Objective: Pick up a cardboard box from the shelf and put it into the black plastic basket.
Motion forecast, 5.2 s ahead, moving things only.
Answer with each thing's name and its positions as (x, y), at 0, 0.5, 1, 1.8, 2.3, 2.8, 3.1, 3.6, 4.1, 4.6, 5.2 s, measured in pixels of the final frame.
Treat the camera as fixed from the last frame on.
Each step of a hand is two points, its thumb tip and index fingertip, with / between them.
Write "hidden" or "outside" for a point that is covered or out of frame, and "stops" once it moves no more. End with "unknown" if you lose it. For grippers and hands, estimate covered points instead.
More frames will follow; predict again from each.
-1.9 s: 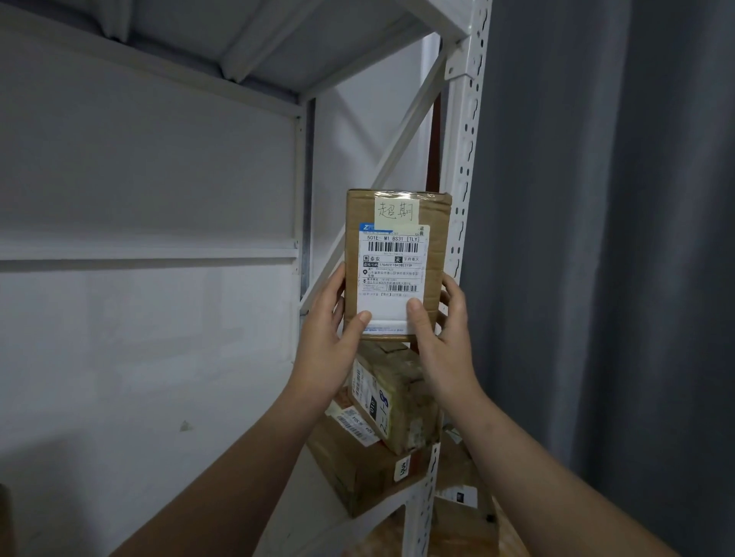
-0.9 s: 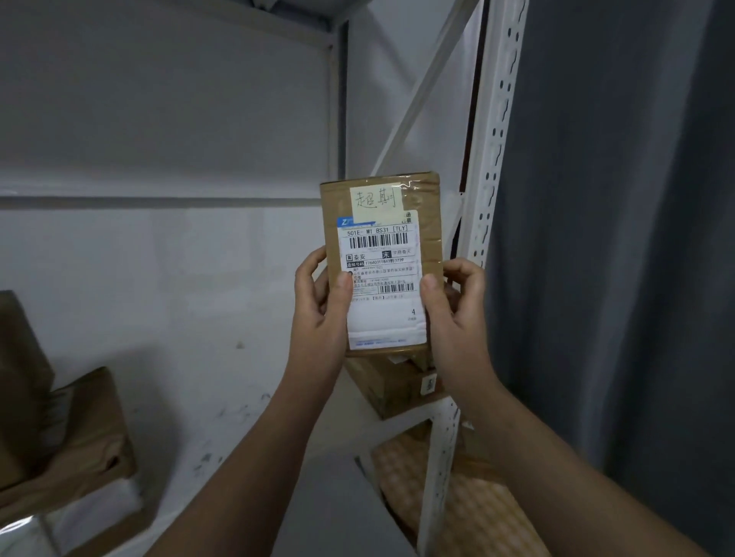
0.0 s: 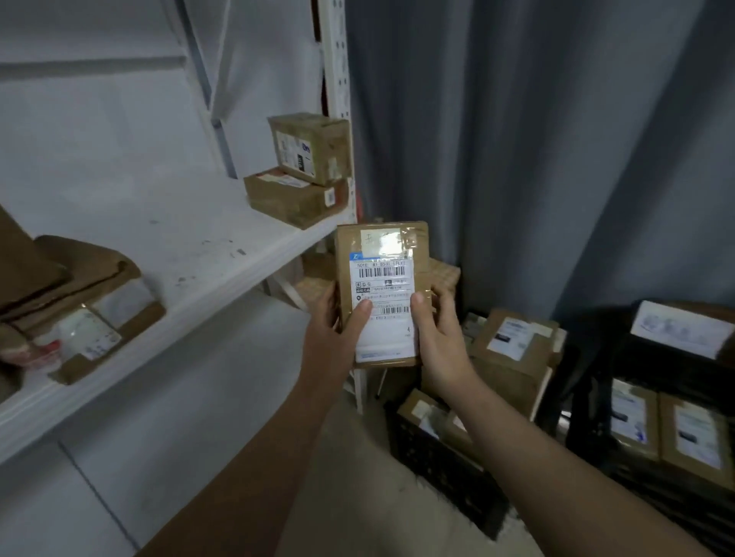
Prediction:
small cardboard box with blue-and-white label: (385, 294) (728, 444) outside outside outside outside outside hidden hidden hidden hidden
left hand: (370, 302)/(356, 280) (708, 446)/(685, 419) outside outside/(720, 426) (681, 448)/(683, 432) (695, 443)/(689, 425) (718, 421)/(700, 413) (598, 395)/(574, 376) (361, 318)/(338, 289) (306, 185)/(292, 158) (284, 164)/(274, 143)
right hand: (412, 293)/(417, 279) outside outside outside (731, 462)/outside outside outside (641, 363)/(627, 355) (406, 299)/(395, 289) (347, 171)/(340, 151) (302, 129)/(316, 110)

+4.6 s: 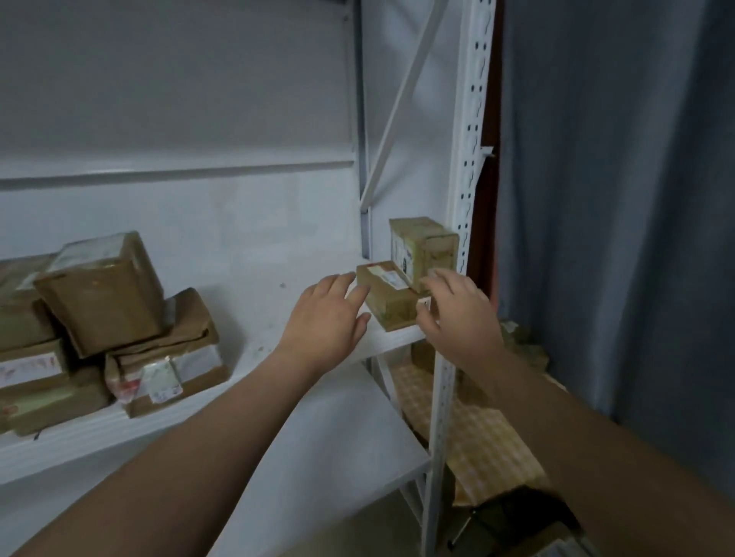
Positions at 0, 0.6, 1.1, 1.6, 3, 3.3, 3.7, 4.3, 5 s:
taped cardboard box marked 2-1-8: (423, 250) (412, 252) (394, 220) (393, 220) (249, 315) (248, 323) stops
cardboard box with red print: (393, 294) (393, 294) (393, 294) (393, 294) (393, 294) (393, 294) (398, 285) (366, 313) (380, 297)
left hand: (366, 310)/(364, 279) (380, 272)/(378, 250) (370, 234)/(355, 207) (355, 230)/(354, 207) (267, 326)/(262, 323) (343, 314)/(340, 304) (398, 316)/(391, 298) (340, 331)/(330, 317) (334, 295)/(322, 274)
right hand: (421, 303)/(423, 278) (409, 242)/(430, 225) (414, 241)/(421, 235) (409, 228)/(404, 220) (304, 329)/(291, 301) (382, 311)/(379, 296) (420, 299)/(421, 297) (377, 327)/(398, 321) (418, 313)/(436, 288)

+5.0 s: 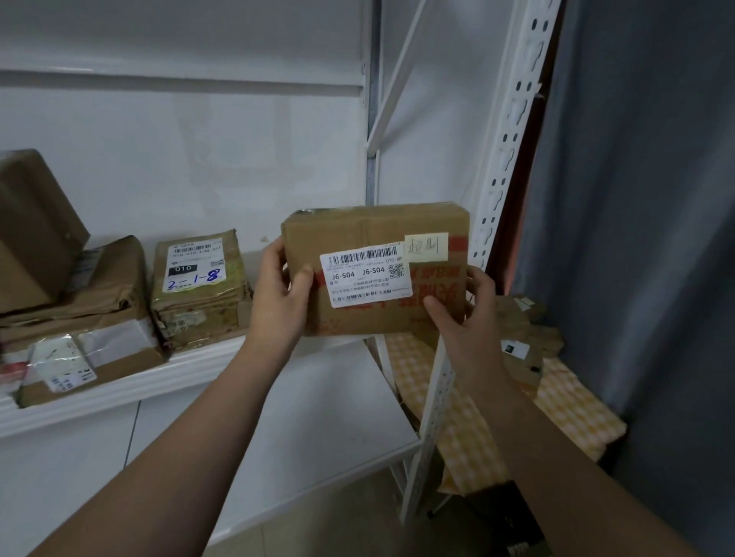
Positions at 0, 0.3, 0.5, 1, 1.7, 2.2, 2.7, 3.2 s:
cardboard box with red print: (376, 270) (380, 276) (383, 286) (340, 396) hidden hidden hidden outside
left hand: (310, 262)/(296, 231) (307, 261)/(299, 226) (314, 268)/(307, 235) (284, 338)/(284, 296) outside unknown
right hand: (426, 297)/(455, 265) (425, 310)/(461, 279) (434, 319)/(474, 290) (422, 437)/(478, 409) unknown

